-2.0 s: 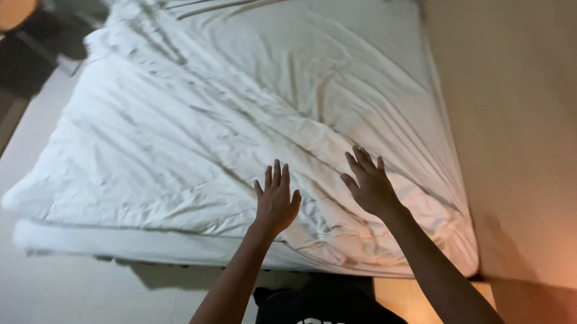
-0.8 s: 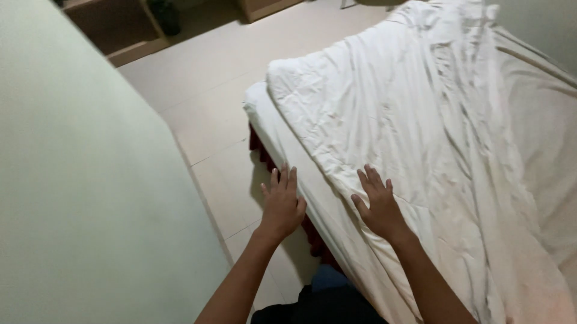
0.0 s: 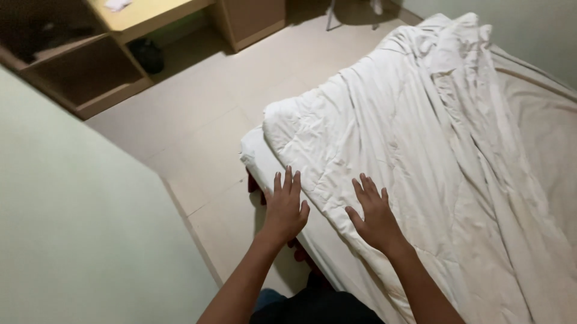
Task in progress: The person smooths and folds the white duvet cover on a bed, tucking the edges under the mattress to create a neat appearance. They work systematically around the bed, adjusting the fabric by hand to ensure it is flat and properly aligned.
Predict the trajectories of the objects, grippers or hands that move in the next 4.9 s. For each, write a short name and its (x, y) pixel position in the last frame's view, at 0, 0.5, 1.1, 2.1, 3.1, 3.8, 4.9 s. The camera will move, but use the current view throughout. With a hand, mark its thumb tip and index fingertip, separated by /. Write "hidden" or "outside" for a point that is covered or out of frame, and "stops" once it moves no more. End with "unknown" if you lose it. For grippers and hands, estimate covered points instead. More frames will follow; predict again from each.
white quilted duvet: (415, 148) (415, 148) (415, 148) (391, 176) (390, 182) (387, 186) (384, 189)
left hand: (304, 204)/(296, 173) (321, 188)/(328, 154) (316, 206)/(334, 179) (331, 236)/(347, 221) (363, 209)/(377, 198) (360, 228)/(380, 212) (327, 238)/(337, 232)
right hand: (347, 209)/(355, 181) (355, 209)/(369, 186) (349, 239)/(368, 220) (357, 253)/(361, 229) (381, 235)/(393, 215) (374, 232)/(377, 217) (346, 257)/(346, 245)

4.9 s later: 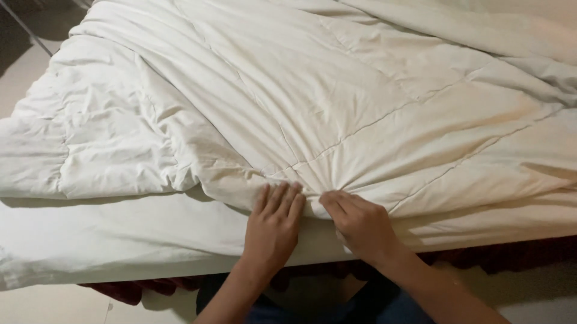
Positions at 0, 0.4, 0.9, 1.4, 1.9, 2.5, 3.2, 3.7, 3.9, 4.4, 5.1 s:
white quilted duvet: (302, 99) (298, 97) (288, 87) (276, 81) (283, 87) (283, 87) (293, 77) (287, 76) (296, 73) (282, 86) (257, 106)
left hand: (293, 215)/(299, 194) (298, 196)/(306, 158) (290, 205)/(301, 177) (280, 150)/(288, 120) (289, 134)/(293, 111) (291, 152)/(304, 126) (264, 139)/(270, 104) (267, 150)/(270, 109) (284, 132)/(273, 92) (257, 202)/(269, 177) (242, 218)/(242, 180)
right hand: (339, 213)/(324, 198) (333, 214)/(324, 160) (342, 212)/(318, 184) (344, 157)/(328, 128) (328, 178)/(310, 142) (333, 168)/(311, 133) (348, 157)/(328, 117) (327, 155)/(330, 120) (312, 134)/(325, 96) (332, 181)/(308, 143) (286, 227)/(268, 182)

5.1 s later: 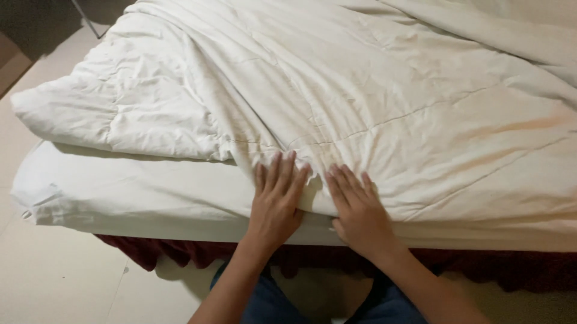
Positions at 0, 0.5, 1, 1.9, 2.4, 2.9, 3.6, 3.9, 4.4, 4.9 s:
white quilted duvet: (329, 99) (324, 85) (321, 92) (295, 115) (294, 104) (268, 113) (233, 114) (236, 110) (244, 112) (244, 116)
left hand: (298, 203)/(307, 167) (268, 147)/(244, 98) (228, 173)/(236, 139) (183, 167)/(191, 137) (141, 162)/(151, 139) (134, 198)/(147, 166) (132, 176)/(134, 151) (131, 177)/(132, 154) (109, 149)/(109, 129) (98, 196)/(95, 175)
right hand: (338, 219)/(331, 172) (318, 156)/(301, 116) (303, 193)/(280, 154) (243, 195)/(216, 162) (246, 194)/(220, 168) (232, 212)/(207, 189) (160, 187)/(147, 159) (158, 187)/(145, 160) (156, 174)/(132, 148) (146, 212)/(124, 187)

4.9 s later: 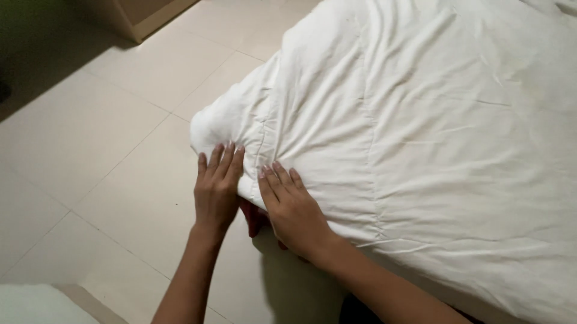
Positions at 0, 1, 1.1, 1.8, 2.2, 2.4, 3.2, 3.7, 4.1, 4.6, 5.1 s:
white quilted duvet: (410, 140) (503, 168) (514, 171) (538, 178) (519, 175) (526, 177) (532, 180) (534, 186) (532, 183) (557, 182) (541, 147)
left hand: (237, 168)/(243, 148) (458, 263)/(490, 243) (473, 267)/(509, 243) (440, 279)/(481, 262) (469, 285)/(504, 260) (480, 299)/(510, 272) outside/(519, 291) (531, 280)/(534, 236) (538, 281)/(544, 233) (522, 317)/(533, 259) (482, 197)/(524, 184)
right hand: (276, 201)/(266, 171) outside/(567, 290) outside/(555, 283) outside/(543, 299) outside/(554, 287) outside/(557, 298) outside/(547, 317) (538, 275)/(567, 243) (541, 274)/(570, 242) outside/(558, 277) outside

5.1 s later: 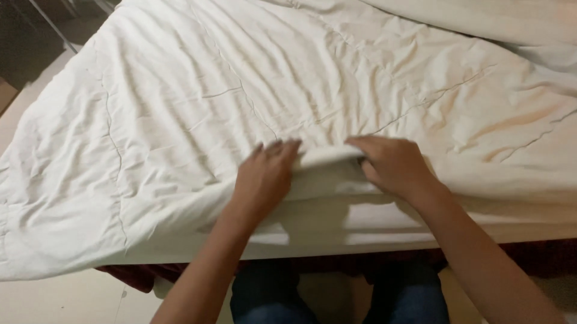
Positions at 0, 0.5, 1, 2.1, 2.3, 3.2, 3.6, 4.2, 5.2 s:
white quilted duvet: (288, 112) (287, 105) (288, 92) (301, 86) (303, 85) (318, 89) (318, 89) (318, 89) (298, 111)
left hand: (279, 165)/(296, 142) (296, 140)/(289, 115) (295, 146)/(310, 111) (321, 147)/(325, 100) (321, 134)/(322, 99) (316, 165)/(326, 140) (320, 136)/(327, 100) (340, 136)/(346, 104) (294, 172)/(298, 142)
right hand: (365, 165)/(346, 142) (345, 182)/(327, 155) (352, 128)/(333, 116) (344, 140)/(340, 103) (344, 143)/(336, 102) (370, 165)/(348, 143) (364, 143)/(346, 117) (371, 155)/(356, 126) (361, 184)/(347, 142)

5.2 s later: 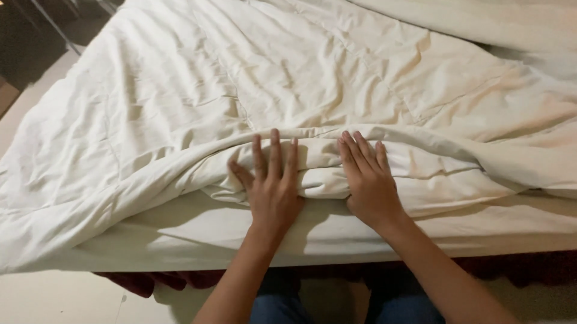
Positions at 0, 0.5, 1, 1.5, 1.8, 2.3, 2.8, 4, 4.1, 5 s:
white quilted duvet: (293, 108) (300, 114) (301, 129) (301, 130) (299, 129) (305, 129) (303, 131) (294, 144) stops
left hand: (290, 170)/(294, 140) (270, 190)/(280, 160) (248, 253)/(261, 213) (298, 228)/(304, 195) (299, 228)/(302, 196) (341, 244)/(327, 173) (329, 168)/(327, 147) (317, 195)/(315, 166) (313, 185)/(310, 162) (281, 237)/(282, 202)
right hand: (358, 181)/(343, 139) (377, 212)/(357, 169) (377, 284)/(339, 232) (357, 235)/(347, 190) (367, 234)/(351, 196) (352, 240)/(343, 180) (344, 176)/(353, 143) (360, 231)/(349, 206) (336, 252)/(329, 219) (301, 238)/(286, 198)

